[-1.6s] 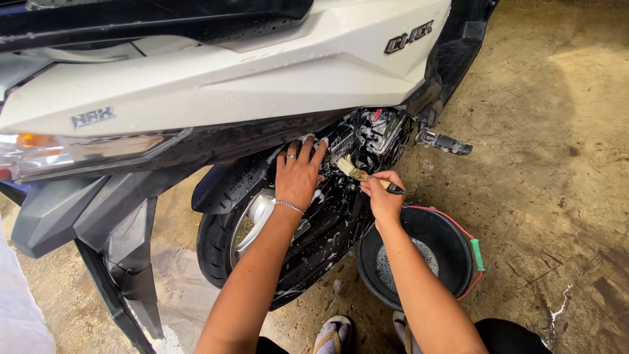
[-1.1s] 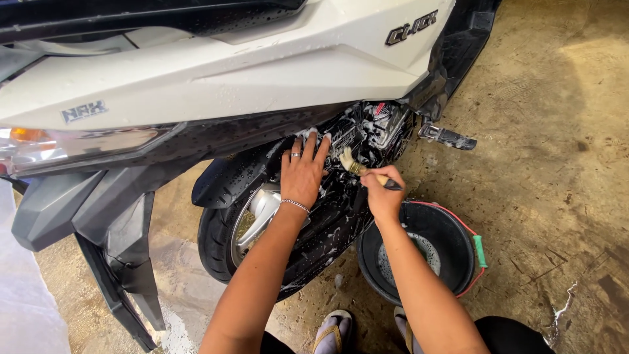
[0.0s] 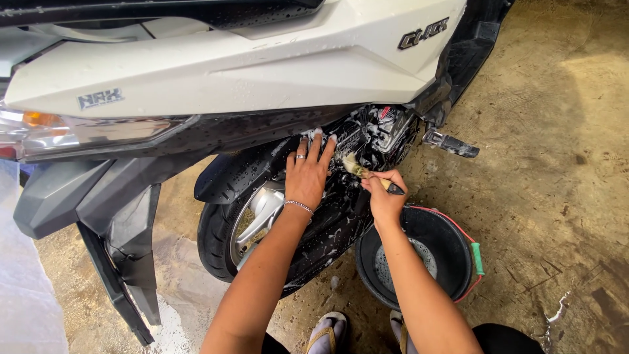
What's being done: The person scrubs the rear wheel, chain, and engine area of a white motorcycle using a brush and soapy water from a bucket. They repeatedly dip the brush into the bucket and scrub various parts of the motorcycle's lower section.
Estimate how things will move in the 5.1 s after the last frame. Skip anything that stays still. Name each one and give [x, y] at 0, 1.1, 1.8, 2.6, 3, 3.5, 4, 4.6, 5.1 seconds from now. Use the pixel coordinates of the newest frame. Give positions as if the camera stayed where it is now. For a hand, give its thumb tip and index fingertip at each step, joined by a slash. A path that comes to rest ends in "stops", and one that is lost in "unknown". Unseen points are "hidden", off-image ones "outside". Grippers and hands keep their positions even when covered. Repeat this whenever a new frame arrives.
right hand: [371, 175]/[375, 174] [371, 170]/[376, 169] [367, 168]/[370, 165] [373, 162]/[377, 158] [373, 162]/[377, 160] [372, 162]/[377, 160] [371, 160]/[377, 158] [372, 164]/[377, 162] [367, 161]/[375, 159]

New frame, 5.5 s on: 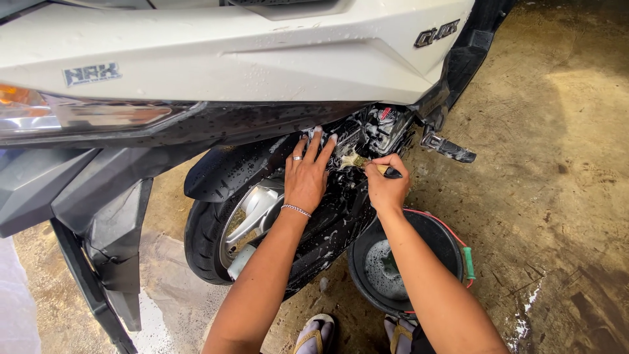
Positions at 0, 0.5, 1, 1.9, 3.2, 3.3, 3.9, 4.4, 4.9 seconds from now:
wooden paintbrush with black handle tip: [371, 166] [376, 164] [371, 161] [331, 169] [321, 160] [319, 173] [323, 174] [322, 169] [322, 160]
left hand: [324, 173]/[334, 137] [322, 174]/[326, 135] [322, 181]/[319, 150] [316, 192]/[306, 168] [309, 183]/[305, 164] [310, 183]/[306, 164] [310, 183]/[306, 166] [310, 182]/[306, 165] [307, 182]/[294, 164]
right hand: [372, 165]/[375, 161] [373, 162]/[379, 158] [365, 158]/[371, 155] [330, 177]/[321, 181] [320, 168]/[308, 170] [320, 180]/[311, 180] [324, 174]/[314, 176] [326, 172]/[317, 174] [322, 166]/[312, 167]

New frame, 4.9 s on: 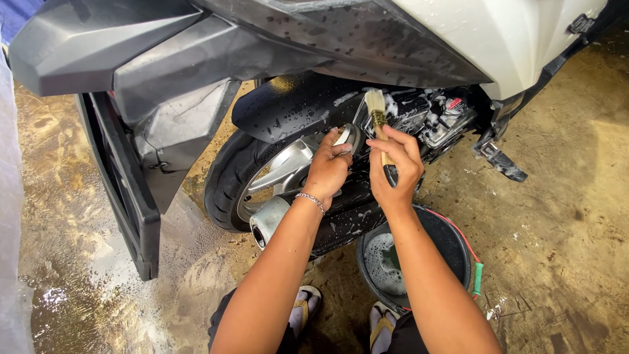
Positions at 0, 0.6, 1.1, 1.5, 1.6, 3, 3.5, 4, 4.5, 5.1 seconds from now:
wooden paintbrush with black handle tip: [381, 137] [380, 140] [377, 144] [381, 134] [372, 145] [380, 150] [371, 158] [370, 150] [367, 154] [354, 164]
left hand: [346, 156]/[334, 133] [345, 155]/[334, 129] [344, 154]/[334, 129] [345, 155]/[334, 128] [345, 155]/[334, 129] [333, 154]/[329, 132] [331, 154]/[328, 132] [329, 154]/[327, 133] [322, 154]/[322, 134] [315, 154]/[315, 135]
right hand: [378, 143]/[369, 141] [378, 142]/[370, 137] [375, 144]/[369, 142] [376, 138]/[369, 136] [368, 146]/[362, 144] [379, 148]/[372, 146] [367, 155]/[361, 154] [369, 154]/[358, 151] [364, 158]/[355, 158] [351, 164]/[340, 167]

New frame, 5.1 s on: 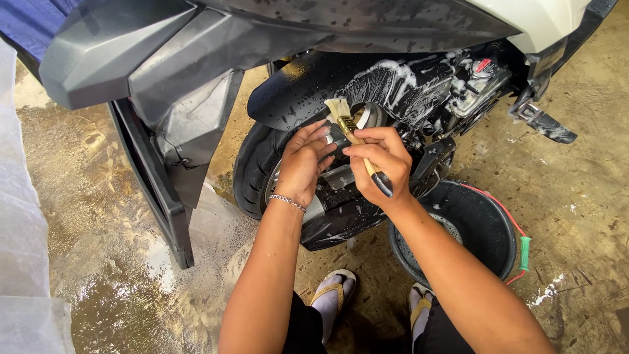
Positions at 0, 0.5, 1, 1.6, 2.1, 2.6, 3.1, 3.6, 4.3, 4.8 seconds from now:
wooden paintbrush with black handle tip: [359, 147] [358, 145] [346, 158] [340, 159] [335, 159] [337, 158] [329, 153] [335, 146] [357, 118] [373, 104]
left hand: [321, 142]/[321, 123] [318, 144]/[318, 125] [316, 143]/[313, 126] [313, 150]/[313, 126] [314, 154]/[316, 127] [312, 156]/[311, 126] [312, 155]/[312, 124] [309, 153]/[306, 121] [317, 154]/[308, 123] [315, 152]/[306, 123]
right hand: [356, 147]/[345, 151] [359, 147]/[348, 151] [348, 158]/[337, 162] [344, 160]/[331, 165] [338, 160]/[325, 165] [343, 157]/[328, 163] [331, 158]/[320, 162] [337, 148]/[323, 152] [356, 126]/[345, 125] [372, 114]/[365, 111]

